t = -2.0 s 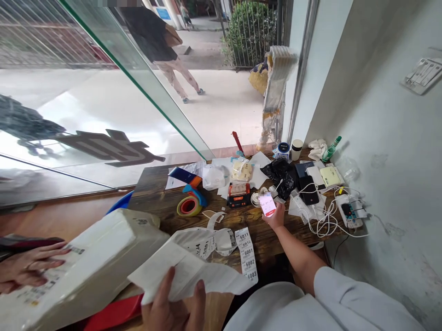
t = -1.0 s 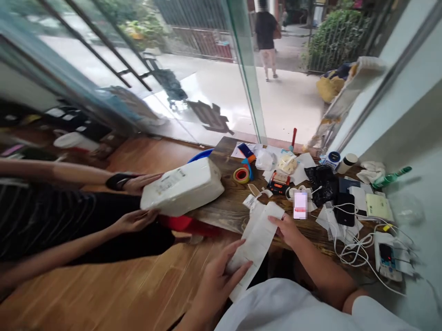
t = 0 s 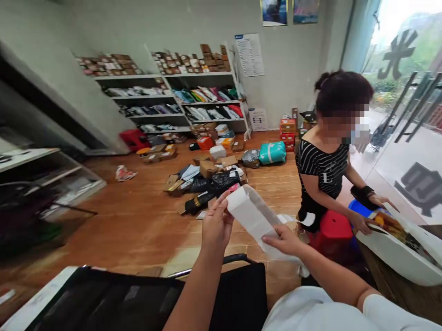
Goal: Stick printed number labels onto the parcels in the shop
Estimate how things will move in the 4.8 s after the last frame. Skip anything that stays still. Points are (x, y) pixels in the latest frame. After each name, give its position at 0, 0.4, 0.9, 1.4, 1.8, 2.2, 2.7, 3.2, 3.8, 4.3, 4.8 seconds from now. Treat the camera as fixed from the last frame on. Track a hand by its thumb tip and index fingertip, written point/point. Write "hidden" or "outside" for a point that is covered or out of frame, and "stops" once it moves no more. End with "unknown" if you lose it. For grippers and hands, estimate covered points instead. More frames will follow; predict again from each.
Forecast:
long strip of printed number labels: (257, 219) (243, 191) (219, 159) (167, 155) (123, 147) (96, 172) (27, 161) outside (22, 140) (38, 135) (46, 131)
left hand: (229, 199)/(229, 191) (218, 180)/(214, 178) (203, 161)/(201, 166) (120, 158)/(122, 166) (117, 156)/(122, 160) unknown
right hand: (260, 240)/(263, 241) (240, 167)/(239, 171) (225, 138)/(225, 140) (154, 126)/(147, 124) (115, 112)/(109, 112) (125, 106)/(127, 110) (27, 114)/(10, 119) outside (12, 133)/(9, 137) (30, 140)/(36, 143) (53, 152)/(59, 155)

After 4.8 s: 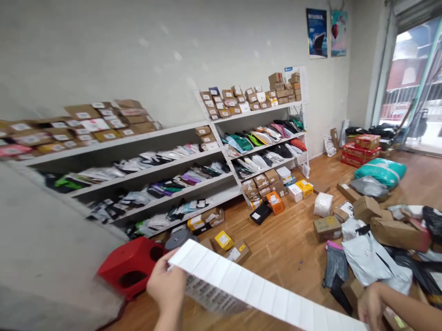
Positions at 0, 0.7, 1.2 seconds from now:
long strip of printed number labels: (252, 290) (306, 261) (287, 256)
number label 6001: hidden (317, 183) (282, 196)
left hand: (182, 256)/(180, 253) (262, 266)/(255, 263) (276, 223)/(275, 216)
right hand: outside (307, 187)/(304, 177) (281, 206)/(289, 213)

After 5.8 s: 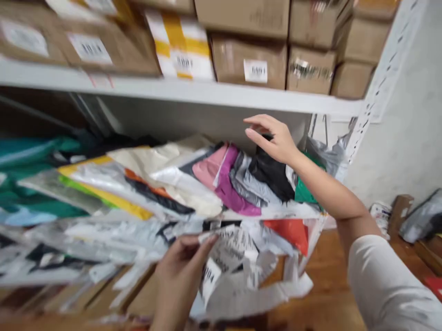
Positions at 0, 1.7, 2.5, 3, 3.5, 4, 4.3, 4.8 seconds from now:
long strip of printed number labels: hidden (253, 137) (233, 94) (235, 94) (223, 86) (225, 81) (223, 80) (273, 113)
number label 6003: hidden (254, 76) (224, 0) outside outside outside stops
number label 6004: hidden (257, 97) (232, 38) (234, 15) outside outside outside outside
number label 6005: hidden (262, 111) (238, 63) (242, 47) (228, 26) outside outside (286, 74)
number label 6006: hidden (266, 123) (246, 83) (249, 69) (237, 54) (243, 30) (233, 35) (284, 89)
number label 6008: hidden hidden (246, 114) (257, 105) (246, 97) (247, 81) (239, 85) (284, 117)

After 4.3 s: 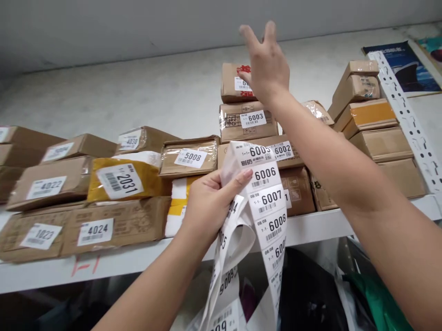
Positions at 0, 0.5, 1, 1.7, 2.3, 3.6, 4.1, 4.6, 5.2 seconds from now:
long strip of printed number labels: (252, 230) (339, 262) (435, 319) outside (398, 261) outside outside hidden hidden
number label 6005: (256, 153) (328, 191) (362, 221) (329, 182) hidden (332, 182) stops
number label 6006: (262, 176) (336, 209) (394, 238) (364, 224) (362, 182) (396, 154) (410, 153) hidden hidden
number label 6008: (274, 227) (359, 260) (379, 266) (404, 274) (397, 221) (403, 198) hidden hidden hidden
left hand: (257, 173)/(249, 180) (332, 211)/(329, 227) (398, 224)/(379, 238) (388, 242)/(363, 255) (386, 193)/(355, 195) unknown
right hand: (245, 73)/(236, 39) (333, 198)/(332, 192) (382, 216)/(377, 211) (343, 177)/(332, 164) (361, 183)/(359, 179) (396, 158)/(394, 151) (412, 159)/(412, 154) outside unknown

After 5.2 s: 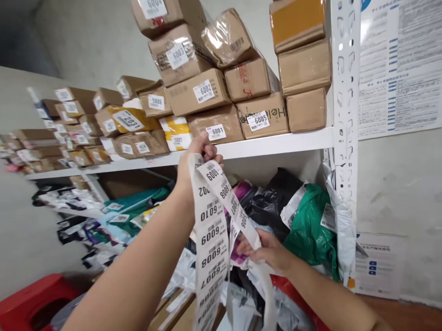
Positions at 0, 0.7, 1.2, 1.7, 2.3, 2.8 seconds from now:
long strip of printed number labels: (218, 234) (235, 237) (200, 241) (239, 278) (279, 265) (249, 224)
number label 6006: hidden hidden hidden hidden (280, 227) (249, 175)
number label 6008: hidden hidden hidden hidden (279, 258) (266, 210)
left hand: (206, 135)/(205, 155) (211, 144)/(212, 160) unknown
right hand: (242, 262)/(241, 244) (292, 281)/(282, 271) outside (345, 318)/(344, 312) (290, 218)/(286, 204) (254, 172)/(253, 173)

